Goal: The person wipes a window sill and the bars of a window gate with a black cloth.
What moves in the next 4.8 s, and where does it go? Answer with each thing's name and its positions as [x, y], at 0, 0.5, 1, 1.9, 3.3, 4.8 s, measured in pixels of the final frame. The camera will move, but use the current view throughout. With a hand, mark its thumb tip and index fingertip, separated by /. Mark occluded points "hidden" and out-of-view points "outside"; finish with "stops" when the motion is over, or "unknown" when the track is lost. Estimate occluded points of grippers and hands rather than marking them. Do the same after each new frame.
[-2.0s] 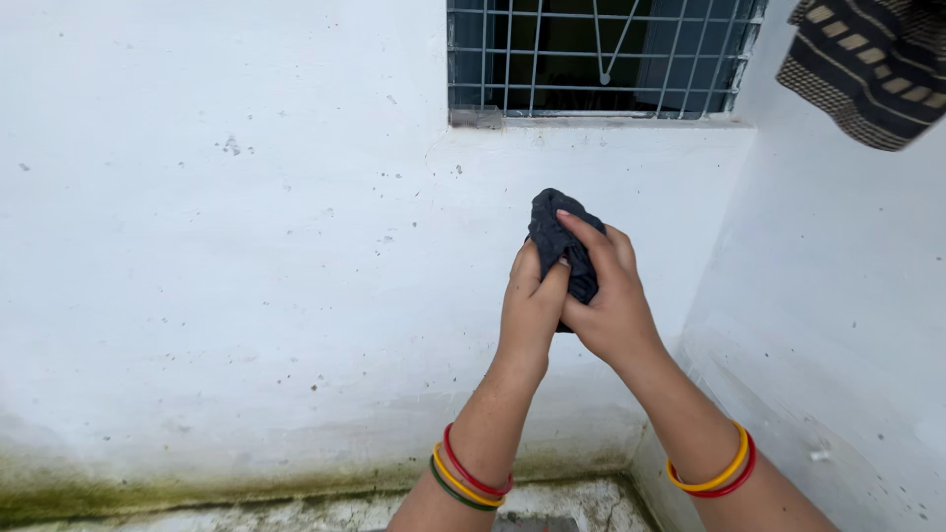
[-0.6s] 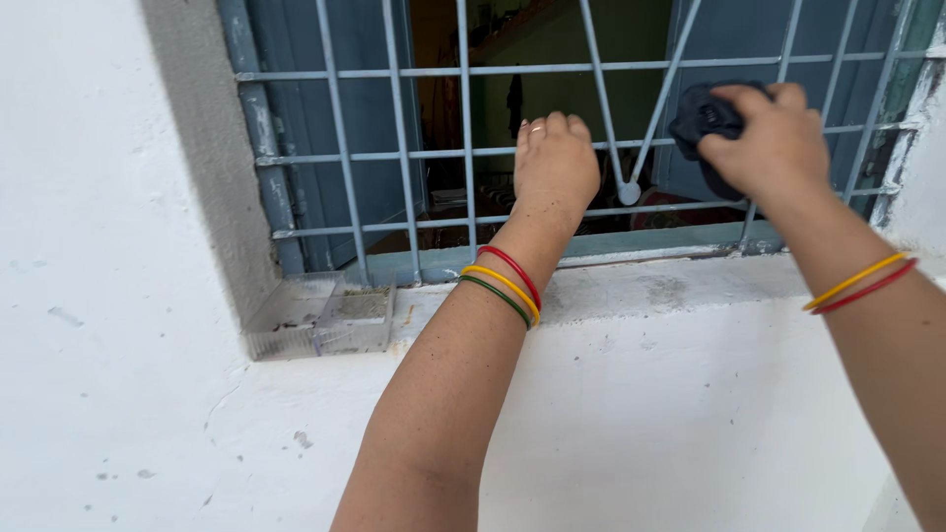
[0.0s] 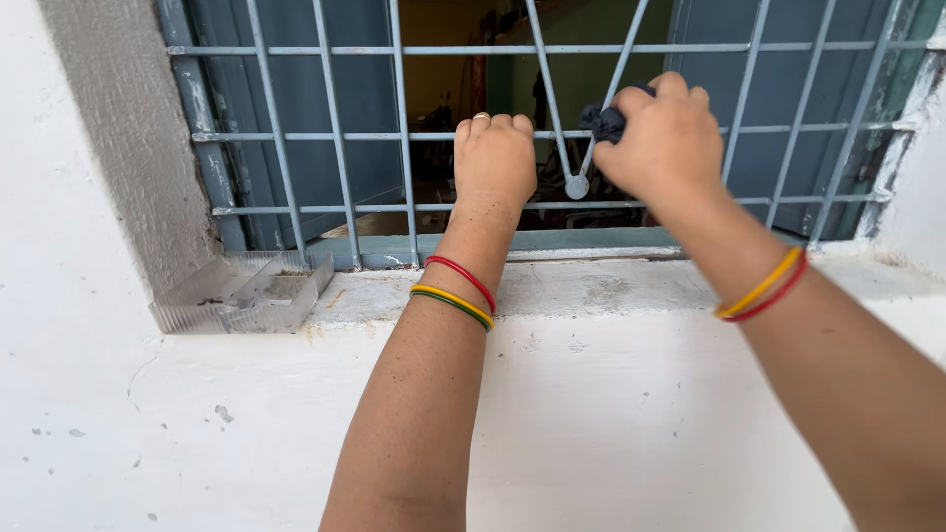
black cloth: [615, 118] [599, 107] [598, 91] [594, 104] [660, 190] [753, 101]
left hand: [511, 153]/[516, 136] [501, 143]/[504, 126] [508, 128]/[507, 112] [533, 132]/[534, 114] [536, 209]/[538, 164] [565, 196]/[577, 150]
right hand: [609, 150]/[622, 112] [599, 130]/[605, 105] [604, 114]/[610, 86] [616, 131]/[597, 111] [661, 204]/[662, 176] [775, 130]/[766, 87]

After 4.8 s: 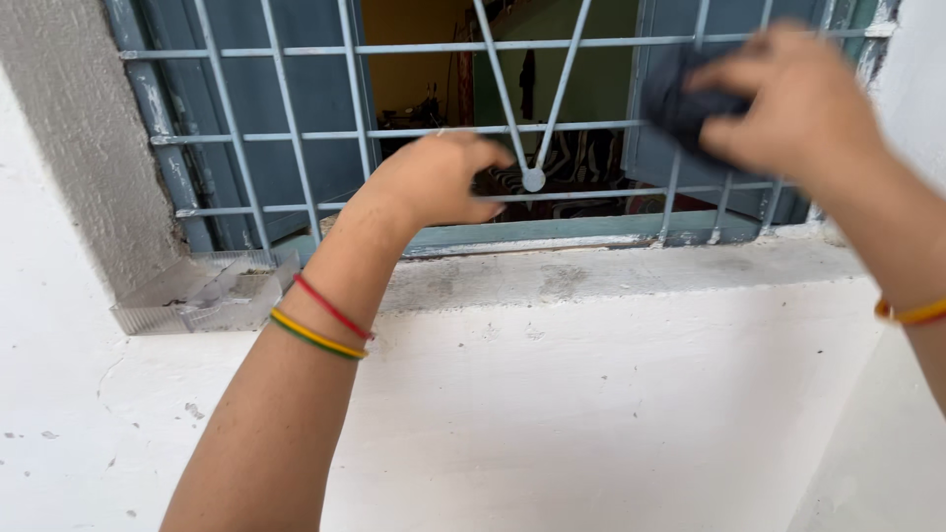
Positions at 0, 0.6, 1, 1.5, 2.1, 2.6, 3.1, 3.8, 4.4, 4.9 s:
black cloth: [692, 100] [655, 121] [657, 43] outside outside [654, 142] [666, 140] [696, 132] [639, 91] [655, 29]
left hand: [494, 214]/[505, 161] [557, 168]/[571, 91] [551, 166]/[568, 104] [552, 158]/[572, 101] [550, 146]/[567, 106] [550, 150]/[565, 105] [549, 146]/[564, 109] stops
right hand: [717, 132]/[704, 84] [690, 135]/[662, 119] [678, 110]/[667, 66] [684, 14]/outside [692, 21]/outside [684, 178]/[673, 150] [682, 179]/[669, 145] [713, 175]/[712, 133] [658, 146]/[646, 95] [660, 67]/[670, 19]

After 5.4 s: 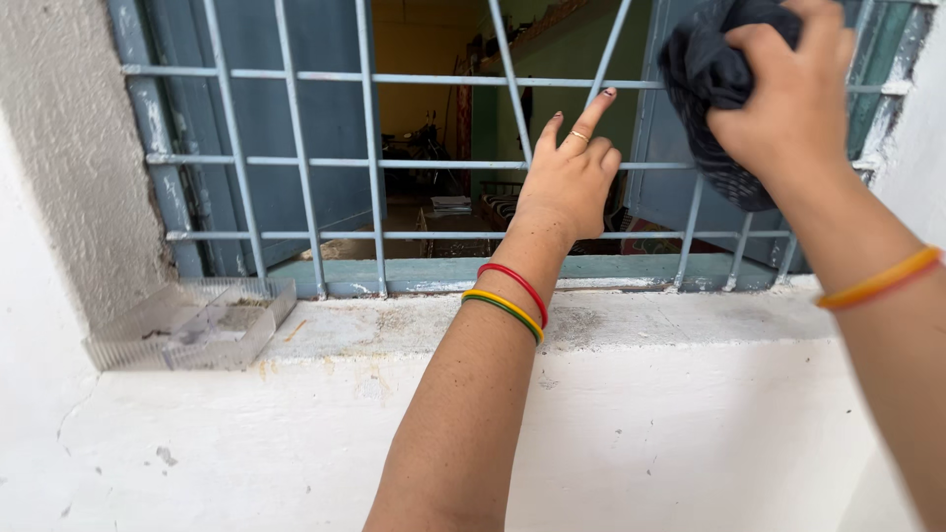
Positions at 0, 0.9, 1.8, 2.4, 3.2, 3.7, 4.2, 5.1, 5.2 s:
black cloth: [715, 86] [676, 129] [666, 133] [687, 132] [665, 192] [670, 193] [452, 134] [483, 91] [475, 124]
left hand: [590, 195]/[604, 166] [565, 186]/[590, 117] [502, 153]/[488, 87] [488, 145]/[488, 91] [499, 161]/[493, 93] [496, 165]/[492, 88] [403, 158]/[373, 73] [394, 147]/[385, 126] [387, 120]/[377, 96]
right hand: [723, 119]/[730, 72] [699, 145]/[688, 104] [688, 152]/[673, 104] [703, 148]/[695, 103] [677, 215]/[664, 178] [678, 223]/[673, 175] [496, 176]/[452, 138] [539, 128]/[516, 91] unknown

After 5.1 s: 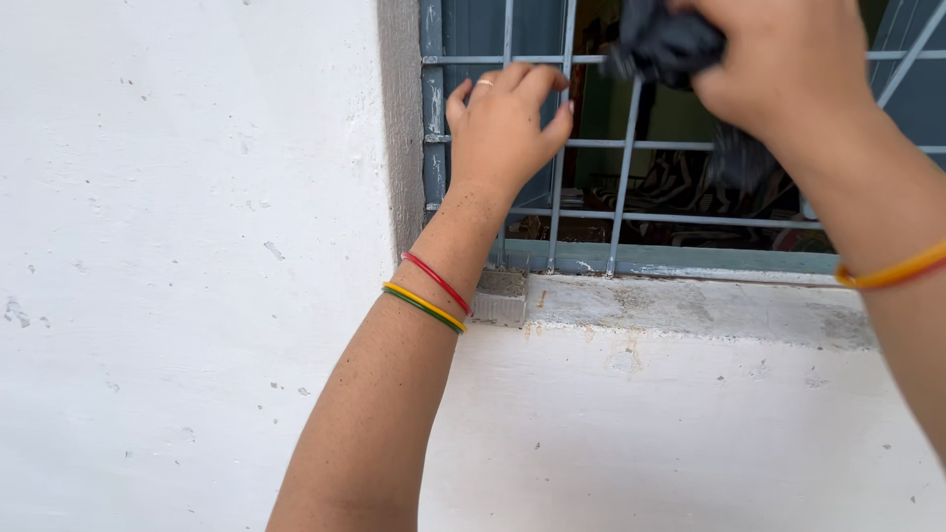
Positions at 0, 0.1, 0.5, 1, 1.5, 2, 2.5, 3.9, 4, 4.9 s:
black cloth: [668, 47] [654, 84] [610, 202] [663, 193] [912, 157] outside outside outside outside outside
left hand: [567, 110]/[561, 89] [566, 84]/[559, 60] [577, 77]/[573, 63] [633, 120]/[637, 102] [777, 150]/[819, 123] [801, 144]/[826, 116] [791, 147]/[822, 117] [791, 162]/[817, 129] [791, 164]/[818, 129] [787, 170]/[825, 126]

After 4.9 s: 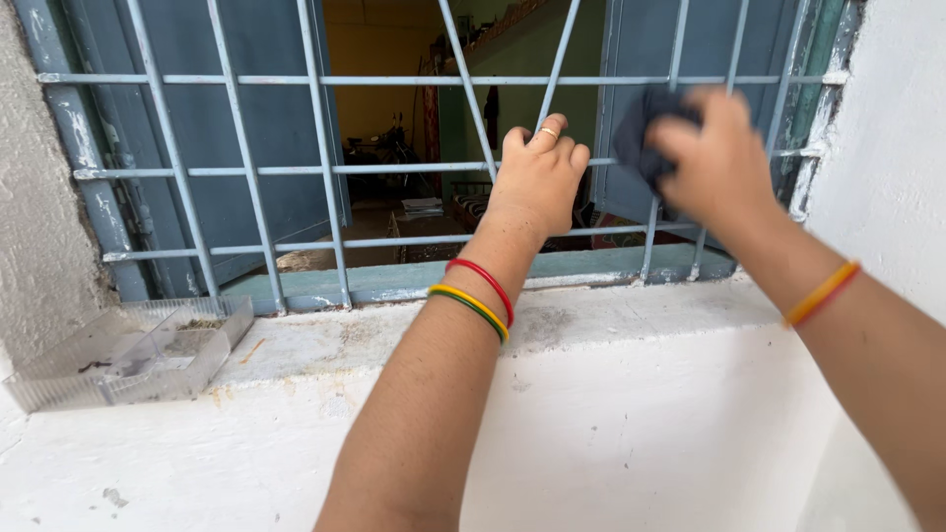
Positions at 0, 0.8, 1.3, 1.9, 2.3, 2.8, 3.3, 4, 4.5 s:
black cloth: [647, 133] [650, 214] [652, 95] [662, 93] [688, 70] [632, 157] [649, 173] [649, 203] [652, 149]
left hand: [557, 196]/[575, 158] [554, 184]/[575, 78] [557, 176]/[578, 76] [558, 176]/[577, 77] [556, 171]/[578, 73] [555, 173]/[575, 75] [555, 175]/[575, 76] [556, 169]/[580, 71] [557, 172]/[581, 69]
right hand: [669, 165]/[662, 140] [664, 233]/[653, 212] [664, 110]/[663, 88] [664, 122]/[667, 91] [687, 94]/[692, 62] [642, 172]/[641, 144] [656, 199]/[655, 167] [663, 223]/[657, 201] [673, 183]/[665, 152]

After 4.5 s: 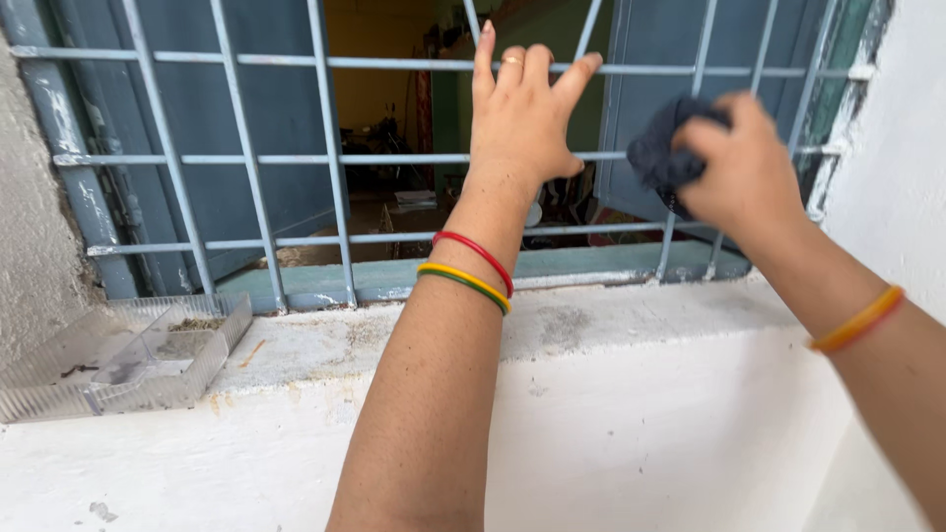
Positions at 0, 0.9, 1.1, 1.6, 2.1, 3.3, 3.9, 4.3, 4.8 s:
black cloth: [670, 148] [686, 88] [673, 99] [712, 67] [693, 123] [648, 215] [626, 231] [596, 228] [548, 36]
left hand: [569, 171]/[598, 60] [569, 168]/[600, 62] [572, 167]/[601, 62] [571, 165]/[602, 58] [567, 168]/[597, 60] [570, 176]/[599, 65] [483, 150]/[495, 50] [491, 146]/[464, 63] [483, 81]/[457, 93]
right hand: [692, 184]/[684, 150] [711, 127]/[698, 90] [682, 129]/[686, 108] [714, 88]/[726, 50] [717, 148]/[707, 117] [669, 249]/[656, 223] [643, 256]/[615, 226] [617, 235]/[594, 214] [563, 81]/[561, 43]

